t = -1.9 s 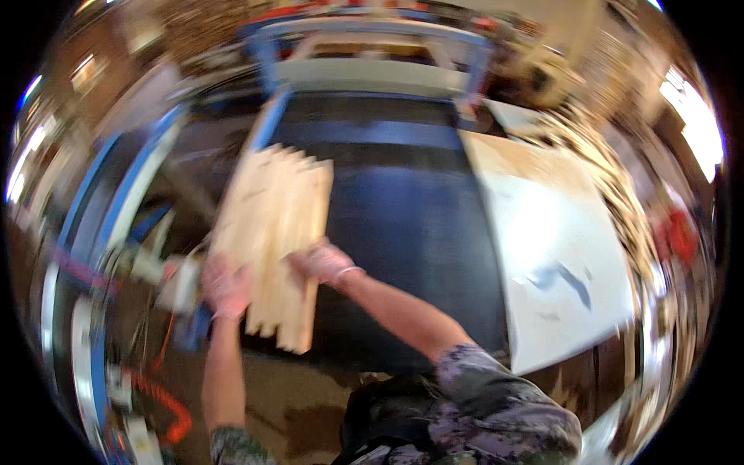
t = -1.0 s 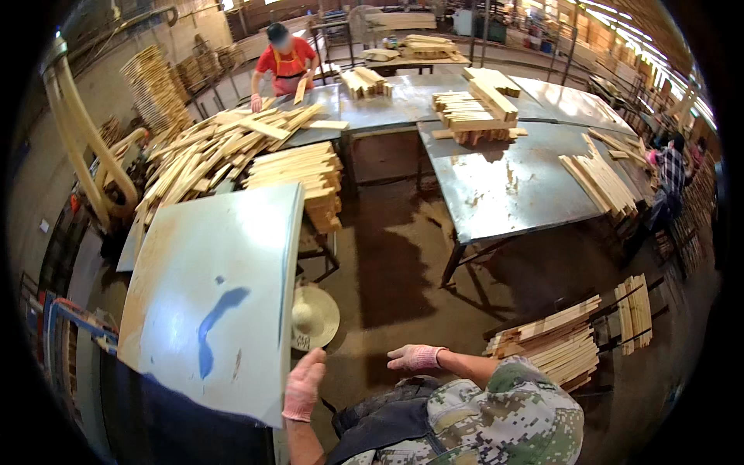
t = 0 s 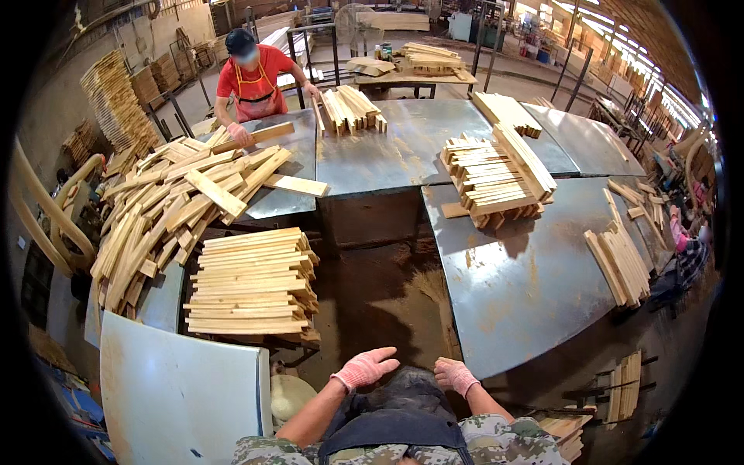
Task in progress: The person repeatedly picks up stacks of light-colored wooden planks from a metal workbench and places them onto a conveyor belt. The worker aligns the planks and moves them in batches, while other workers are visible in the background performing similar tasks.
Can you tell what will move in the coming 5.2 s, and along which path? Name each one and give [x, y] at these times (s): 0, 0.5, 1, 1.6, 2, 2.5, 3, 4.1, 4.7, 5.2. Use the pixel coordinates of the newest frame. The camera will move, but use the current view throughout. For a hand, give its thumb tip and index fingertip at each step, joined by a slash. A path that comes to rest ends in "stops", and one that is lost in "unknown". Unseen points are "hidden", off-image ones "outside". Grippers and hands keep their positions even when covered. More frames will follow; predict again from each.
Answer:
small bundle of wooden planks: [357, 101] [357, 101] [357, 101] [357, 101] [356, 98] [354, 102] [365, 108] [423, 153] stops
narrow wooden plank: hidden hidden hidden [335, 108] [336, 103] [337, 108] [345, 113] [410, 151] stops
left hand: [397, 363]/[392, 350] [391, 276]/[386, 276] [393, 209]/[390, 214] [358, 165]/[356, 172] [348, 120]/[332, 114] [350, 123]/[336, 113] [350, 117]/[338, 116] [414, 160]/[410, 164] [412, 160]/[406, 161] [406, 156]/[405, 159]
right hand: [437, 362]/[439, 365] [414, 272]/[418, 280] [397, 187]/[398, 191] [374, 119]/[387, 113] [367, 117]/[379, 107] [361, 120]/[368, 117] [373, 122]/[375, 130] [420, 181]/[422, 187] stops

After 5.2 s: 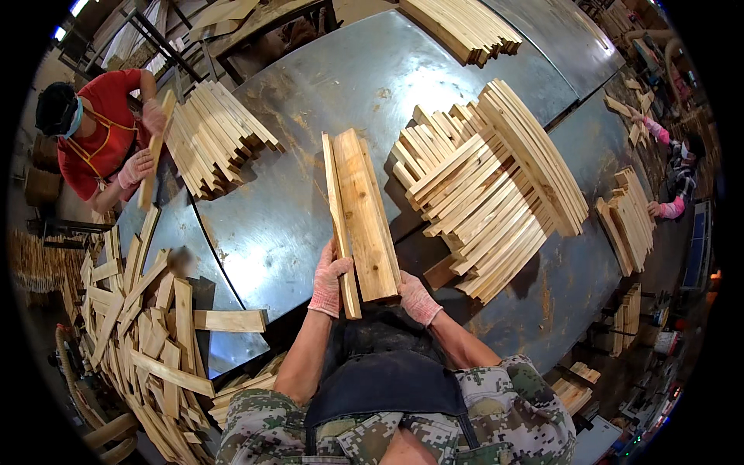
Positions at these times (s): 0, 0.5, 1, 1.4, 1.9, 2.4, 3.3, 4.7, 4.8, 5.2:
small bundle of wooden planks: [366, 219] [373, 214] [381, 212] [367, 215] [370, 215] [413, 214] [507, 233] [585, 211] [579, 210] [525, 199]
narrow wooden plank: [339, 223] [339, 225] [345, 223] [343, 226] [343, 219] [363, 224] [470, 227] [487, 222] [484, 221] [524, 215]
left hand: [348, 261]/[343, 236] [345, 254]/[343, 234] [357, 248]/[352, 226] [360, 247]/[358, 232] [362, 230]/[355, 217] [372, 256]/[381, 236] [485, 254]/[472, 226] [498, 243]/[484, 234] [499, 245]/[484, 236] [505, 242]/[509, 238]
right hand: [384, 280]/[379, 272] [405, 273]/[390, 272] [424, 267]/[409, 264] [390, 280]/[400, 270] [386, 279]/[402, 270] [436, 293]/[433, 277] [489, 306]/[500, 287] [572, 307]/[568, 283] [568, 306]/[565, 281] [548, 303]/[539, 274]

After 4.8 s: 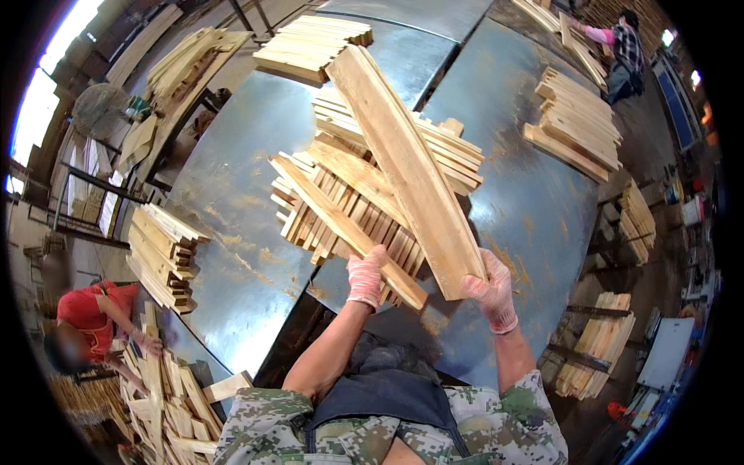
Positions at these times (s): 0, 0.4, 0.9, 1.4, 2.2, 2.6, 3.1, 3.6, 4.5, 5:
small bundle of wooden planks: [412, 172] [329, 197] [246, 287] [265, 421] outside outside outside outside stops
narrow wooden plank: [348, 230] [415, 197] [364, 190] stops
left hand: [385, 243]/[372, 240] [408, 233]/[421, 224] [264, 305]/[279, 293] [270, 415]/[273, 410] outside outside outside [248, 425]/[241, 421] [195, 319]/[193, 320] [189, 304]/[187, 307]
right hand: [469, 279]/[466, 250] [405, 294]/[402, 263] [316, 333]/[311, 305] [314, 407]/[291, 388] [299, 463]/[289, 459] [247, 455]/[228, 446] [303, 414]/[295, 399] [298, 380]/[299, 364] [211, 233]/[207, 222] [187, 212]/[198, 203]

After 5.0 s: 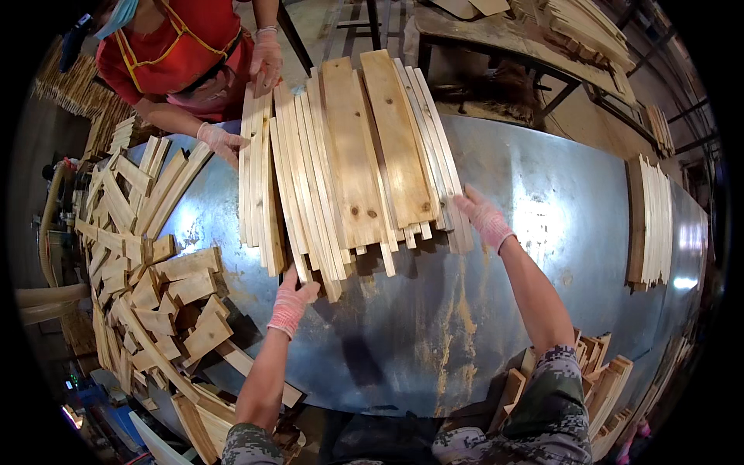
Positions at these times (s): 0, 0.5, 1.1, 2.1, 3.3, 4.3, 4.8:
narrow wooden plank: [553, 416] [553, 416] [553, 416] [553, 416] [535, 448] [589, 437] [583, 456]
wide knotty wooden plank: [604, 393] [604, 393] [604, 393] [604, 393] [526, 426] [568, 451] [563, 450]
large stack of pale planks: [365, 169] [366, 179] [386, 324] [384, 363] stops
thin wooden plank: [398, 139] [399, 146] [429, 328] [452, 436] [534, 463] [586, 444] [577, 456]
left hand: [317, 281]/[304, 263] [314, 209]/[285, 210] [332, 354]/[313, 342] [434, 436]/[417, 401] [523, 449]/[517, 433] [570, 432]/[565, 422] [555, 437]/[556, 428]
right hand: [458, 196]/[468, 188] [439, 166]/[453, 167] [458, 346]/[467, 344] [411, 459]/[428, 444] [522, 459]/[523, 448] outside outside

